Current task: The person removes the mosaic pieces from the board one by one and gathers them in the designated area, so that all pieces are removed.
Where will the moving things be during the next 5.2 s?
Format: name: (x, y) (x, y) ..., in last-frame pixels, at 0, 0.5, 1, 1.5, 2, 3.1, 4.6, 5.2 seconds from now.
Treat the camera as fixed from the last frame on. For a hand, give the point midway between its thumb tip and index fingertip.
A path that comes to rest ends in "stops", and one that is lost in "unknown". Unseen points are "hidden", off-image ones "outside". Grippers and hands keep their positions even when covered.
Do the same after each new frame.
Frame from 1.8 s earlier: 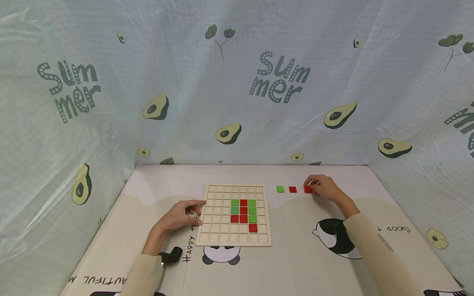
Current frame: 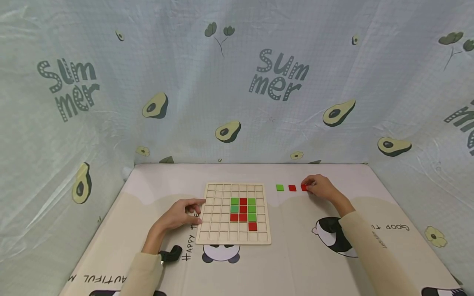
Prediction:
right hand: (301, 186) (301, 188) (301, 188) (301, 188) (300, 188) (270, 184) (231, 200) (231, 201)

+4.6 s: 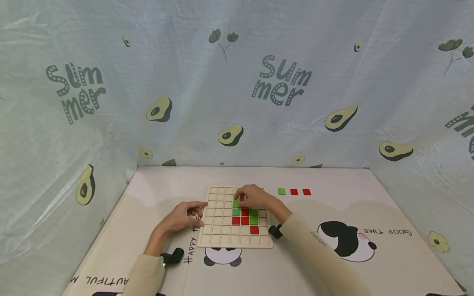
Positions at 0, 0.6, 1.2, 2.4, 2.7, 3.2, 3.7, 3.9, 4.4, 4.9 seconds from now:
light green square tile: (236, 204) (237, 204) (236, 203) (237, 202) (244, 199) (262, 194) (284, 190) (294, 190) (310, 190) (319, 191)
right hand: (233, 203) (233, 204) (233, 203) (233, 199) (239, 196) (258, 192) (282, 187) (291, 187) (307, 187) (316, 188)

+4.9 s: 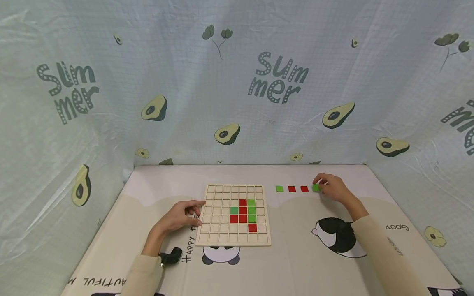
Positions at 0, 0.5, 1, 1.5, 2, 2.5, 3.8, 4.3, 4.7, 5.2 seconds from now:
right hand: (313, 185) (314, 186) (314, 186) (314, 187) (313, 187) (312, 189) (312, 189) (312, 188) (307, 186) (296, 186)

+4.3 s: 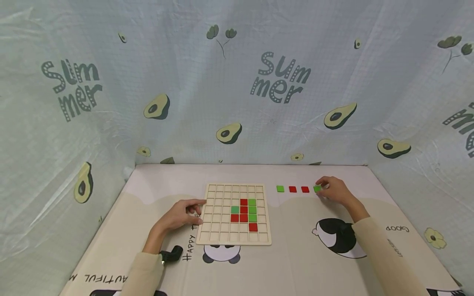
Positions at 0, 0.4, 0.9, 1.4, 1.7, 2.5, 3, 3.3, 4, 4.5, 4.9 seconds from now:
right hand: (313, 189) (308, 187) (297, 186) (281, 187) (269, 189) (240, 199) (231, 206) stops

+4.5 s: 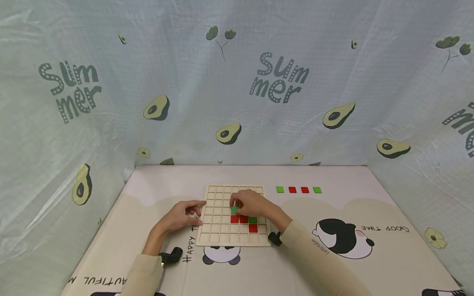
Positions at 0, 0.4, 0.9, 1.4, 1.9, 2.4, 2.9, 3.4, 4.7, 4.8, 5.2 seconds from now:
teal green square tile: (235, 210) (235, 211) (236, 210) (247, 204) (266, 202) (281, 200) stops
right hand: (230, 210) (231, 208) (231, 206) (243, 201) (264, 199) (278, 197) stops

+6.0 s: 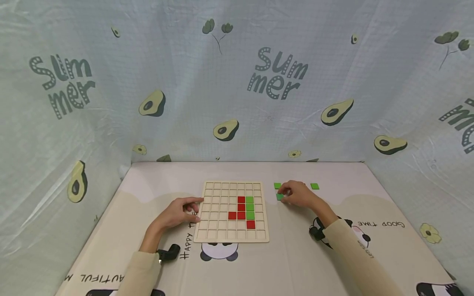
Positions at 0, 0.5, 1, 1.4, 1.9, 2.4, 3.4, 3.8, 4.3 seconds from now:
right hand: (276, 197) (276, 197) (277, 187) (262, 187) (243, 196) (230, 208) (228, 216) stops

